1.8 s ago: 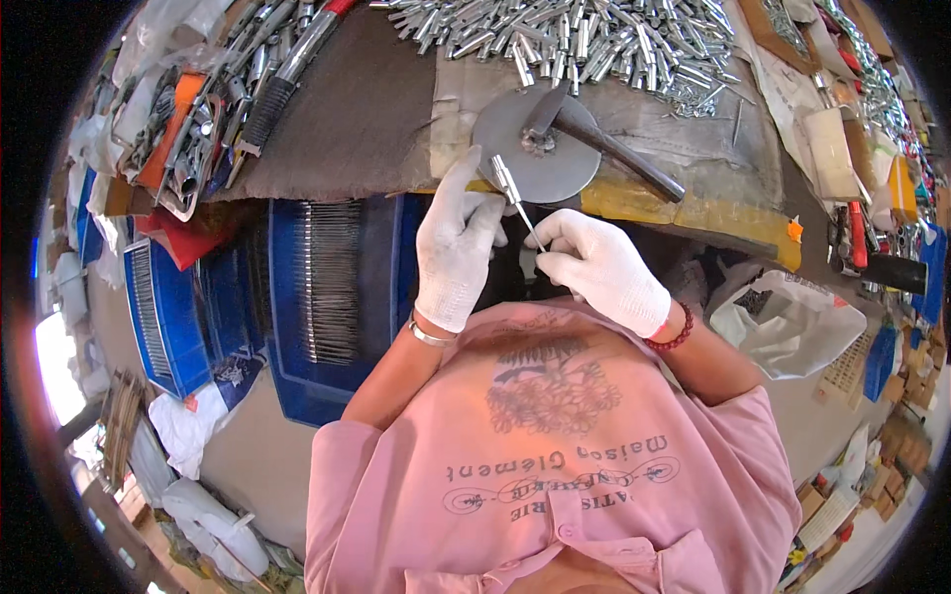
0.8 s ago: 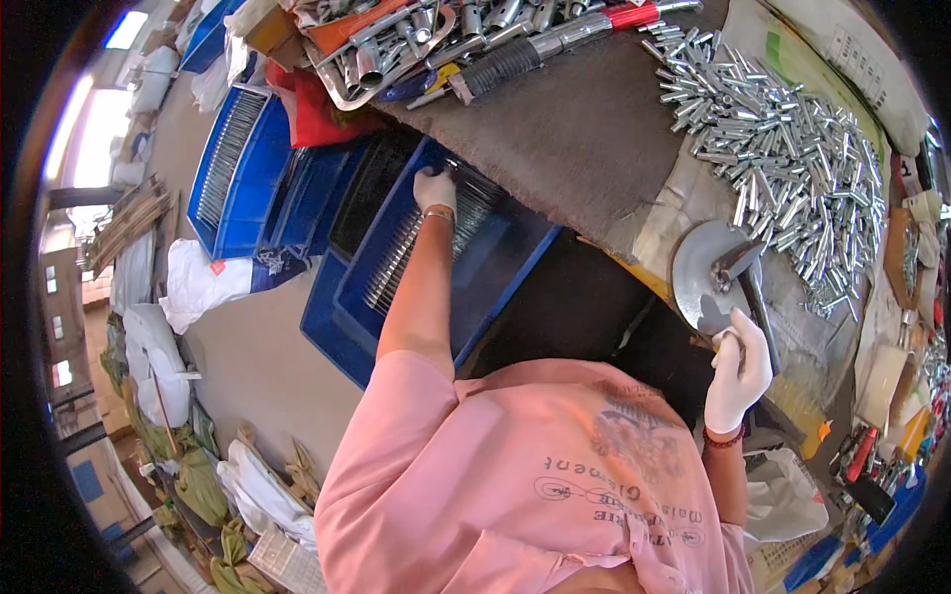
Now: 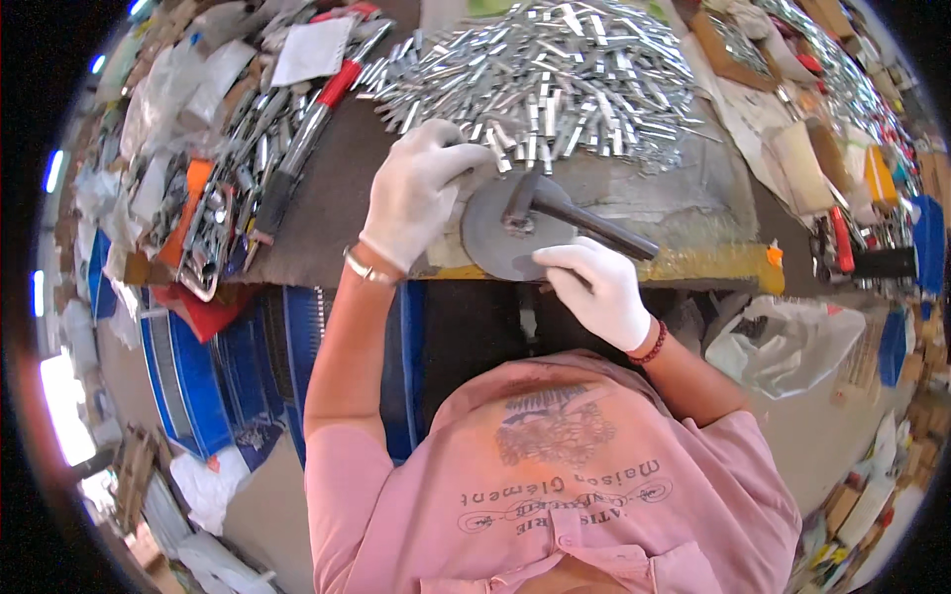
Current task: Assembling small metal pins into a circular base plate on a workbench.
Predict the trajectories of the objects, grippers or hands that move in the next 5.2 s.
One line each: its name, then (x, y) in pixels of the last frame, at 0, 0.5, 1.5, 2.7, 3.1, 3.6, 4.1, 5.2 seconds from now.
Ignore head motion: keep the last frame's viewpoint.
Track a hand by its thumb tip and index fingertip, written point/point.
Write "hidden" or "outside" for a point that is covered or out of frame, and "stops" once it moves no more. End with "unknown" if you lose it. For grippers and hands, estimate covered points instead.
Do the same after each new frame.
silver cylindrical socket: hidden (465, 185) (494, 251) (491, 260) stops
thin metal rod: hidden (696, 146) (522, 251) (546, 252) (544, 251) (515, 256) (523, 257) (538, 260)
left hand: (459, 170)/(474, 156) (461, 196)/(461, 185) (488, 259)/(487, 247) (482, 267)/(488, 256) (484, 264)/(492, 254) (492, 266)/(492, 259) (490, 260)/(498, 249) (485, 268)/(488, 257)
right hand: (553, 271)/(540, 259) (683, 158)/(695, 161) (546, 246)/(545, 244) (643, 173)/(640, 172) (588, 205)/(577, 200) (524, 244)/(484, 209) (508, 256)/(467, 225) (569, 245)/(551, 213)

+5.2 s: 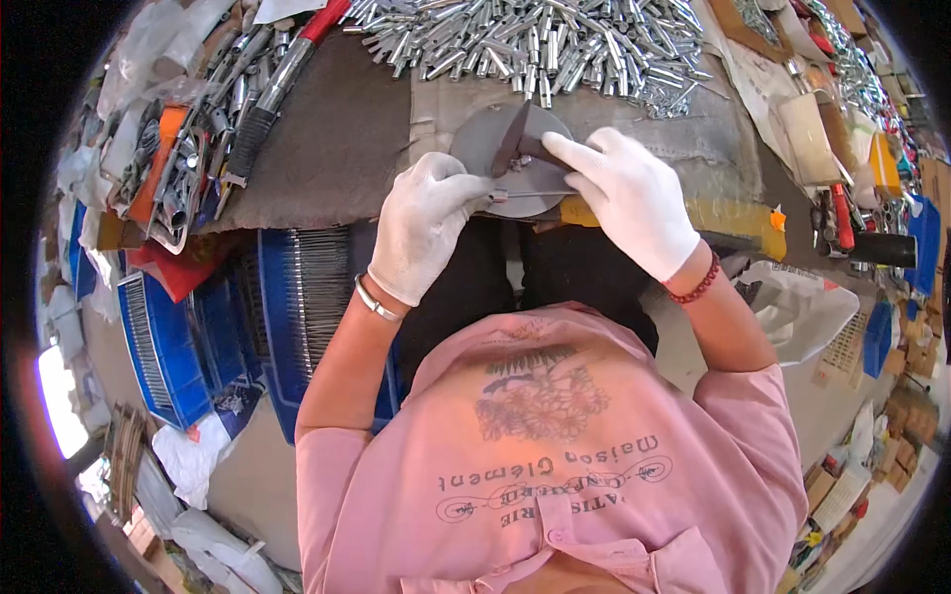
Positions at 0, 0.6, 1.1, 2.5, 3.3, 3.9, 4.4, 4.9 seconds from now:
silver cylindrical socket: (493, 196) (488, 196) (326, 241) hidden hidden hidden hidden hidden
thin metal rod: (539, 195) (513, 241) (375, 269) hidden hidden hidden hidden hidden
silver cylindrical socket: hidden hidden hidden hidden (444, 166) (484, 184) (482, 187) (483, 197)
thin metal rod: hidden hidden hidden hidden (654, 83) (522, 184) (510, 187) (529, 191)
left hand: (478, 205)/(482, 192) (476, 229)/(459, 184) (341, 255)/(324, 240) (442, 76)/(435, 65) (454, 177)/(447, 165) (477, 194)/(475, 183) (472, 196)/(473, 184) (476, 204)/(476, 193)
right hand: (573, 184)/(556, 147) (531, 272)/(520, 256) (564, 210)/(544, 183) (534, 222)/(522, 208) (668, 86)/(680, 97) (556, 181)/(551, 175) (538, 183)/(534, 182) (570, 167)/(570, 154)

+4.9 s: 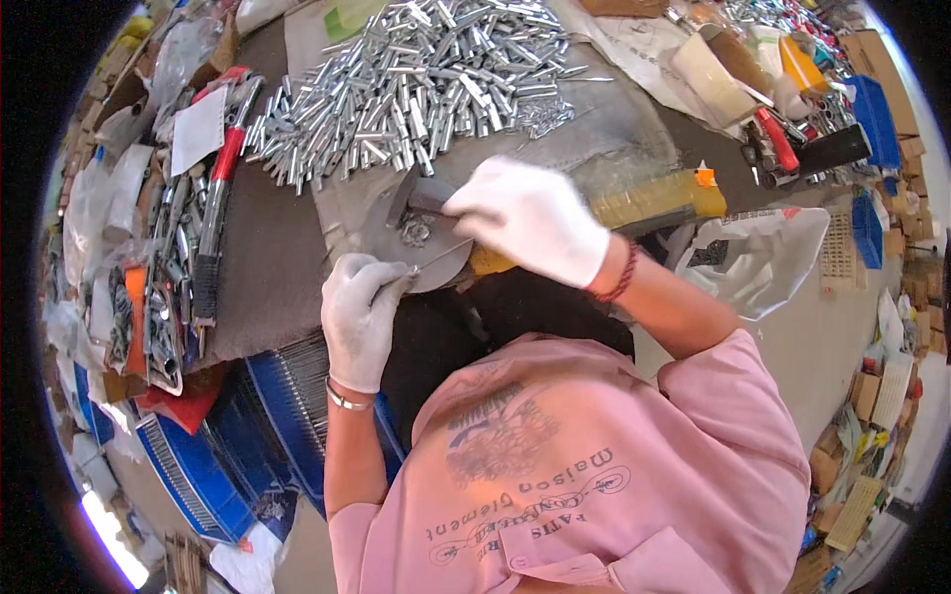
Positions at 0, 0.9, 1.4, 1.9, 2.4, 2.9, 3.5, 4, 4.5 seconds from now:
hammer with dark handle: (443, 198) (443, 198) (443, 198) (443, 198) (443, 198) (443, 198) (443, 198) (443, 198) (459, 232)
right hand: (473, 217)/(469, 206) (580, 114)/(585, 111) (581, 122)/(579, 114) (583, 102)/(581, 99) (598, 134)/(595, 127) (557, 158)/(556, 151) (433, 243)/(392, 234) (428, 259)/(385, 237) (504, 252)/(461, 234)

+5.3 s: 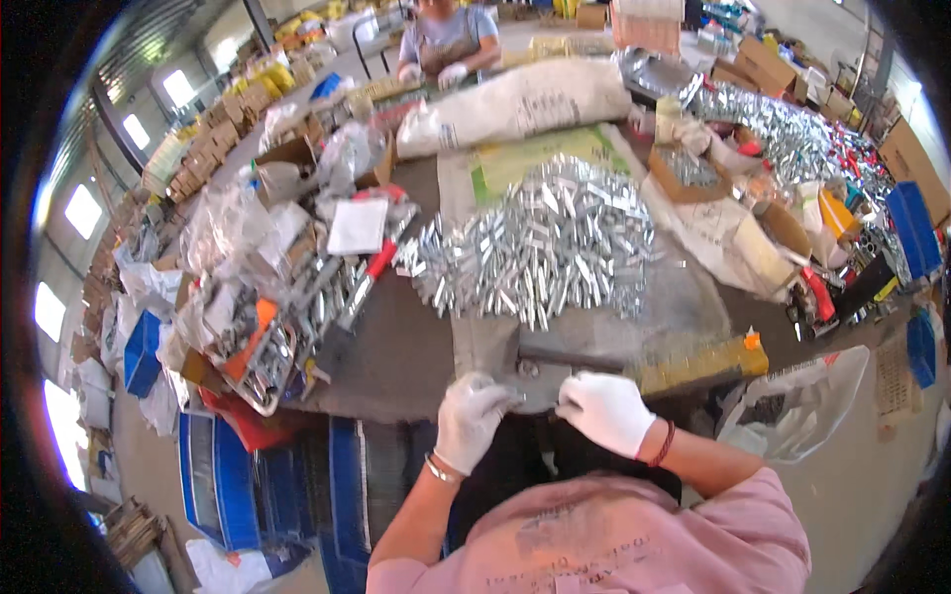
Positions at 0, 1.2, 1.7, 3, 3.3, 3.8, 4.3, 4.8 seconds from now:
silver cylindrical socket: (514, 401) (374, 447) hidden hidden hidden hidden hidden hidden
thin metal rod: (547, 405) (407, 458) hidden hidden hidden hidden hidden hidden
silver cylindrical socket: hidden hidden hidden (468, 356) (478, 355) (471, 363) (508, 386) (512, 383)
thin metal rod: hidden hidden hidden (660, 267) (624, 306) (542, 385) stops
left hand: (509, 401)/(507, 393) (385, 446)/(372, 441) (365, 434)/(357, 438) (468, 363)/(460, 358) (481, 366)/(477, 354) (481, 376)/(484, 357) (508, 389)/(508, 380) (509, 390)/(507, 379)
right hand: (559, 410)/(569, 403) (579, 381)/(557, 358) (579, 392)/(558, 371) (672, 270)/(677, 266) (711, 304)/(712, 300) (563, 384)/(553, 381) (563, 377)/(562, 378) (561, 375)/(559, 374)

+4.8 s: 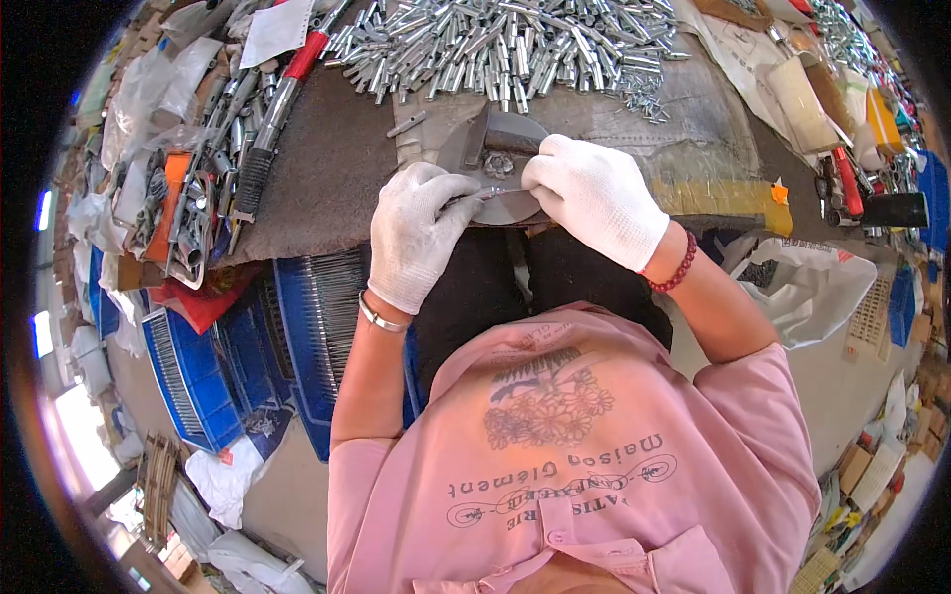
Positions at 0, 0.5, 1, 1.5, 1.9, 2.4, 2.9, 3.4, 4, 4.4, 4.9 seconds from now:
hammer with dark handle: (523, 143) (523, 143) (523, 143) (523, 143) (523, 143) (523, 143) (523, 143) (540, 142) (547, 172) (559, 165) (542, 207)
thin metal rod: (513, 190) (508, 193) (501, 195) (527, 190) (534, 187) (509, 195) (525, 197) (540, 199) (531, 196) (533, 195) (523, 201)
right hand: (544, 186)/(542, 185) (536, 184)/(534, 185) (519, 192)/(519, 191) (667, 120)/(666, 121) (600, 142)/(598, 139) (506, 179)/(486, 165) (480, 200)/(462, 186) (563, 158)/(544, 131) (586, 207)/(549, 168) (585, 206)/(563, 151) (579, 234)/(533, 201)

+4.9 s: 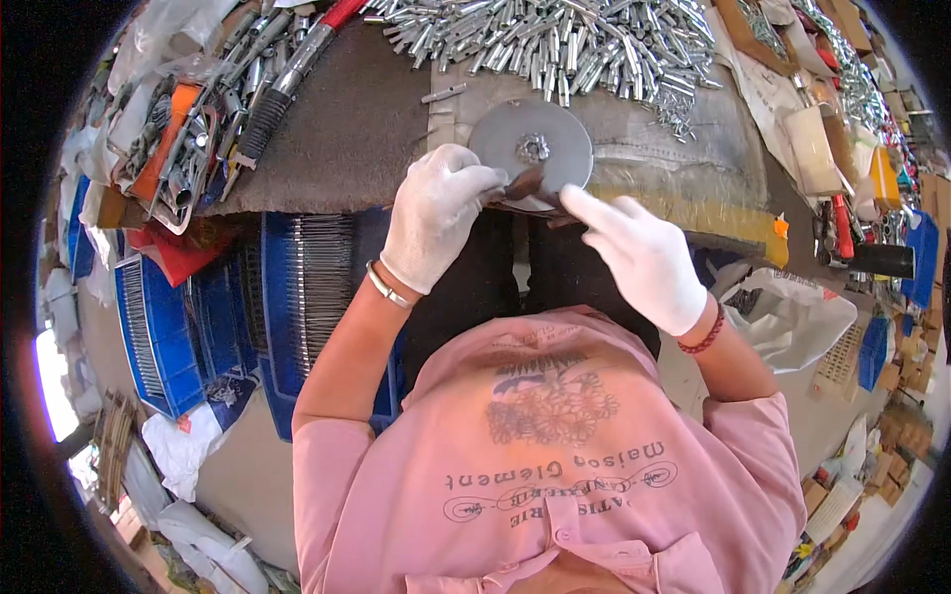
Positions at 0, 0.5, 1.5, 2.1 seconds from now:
hammer with dark handle: (565, 203) (577, 141) (600, 135) (600, 135)
silver cylindrical socket: (495, 190) (503, 191) (427, 203) (306, 223)
thin metal rod: (547, 195) (555, 194) (467, 264) (337, 224)
left hand: (492, 192)/(496, 178) (496, 196)/(496, 183) (445, 233)/(413, 197) (308, 235)/(301, 243)
right hand: (599, 236)/(562, 196) (599, 172)/(589, 133) (560, 247)/(547, 221) (623, 188)/(608, 174)

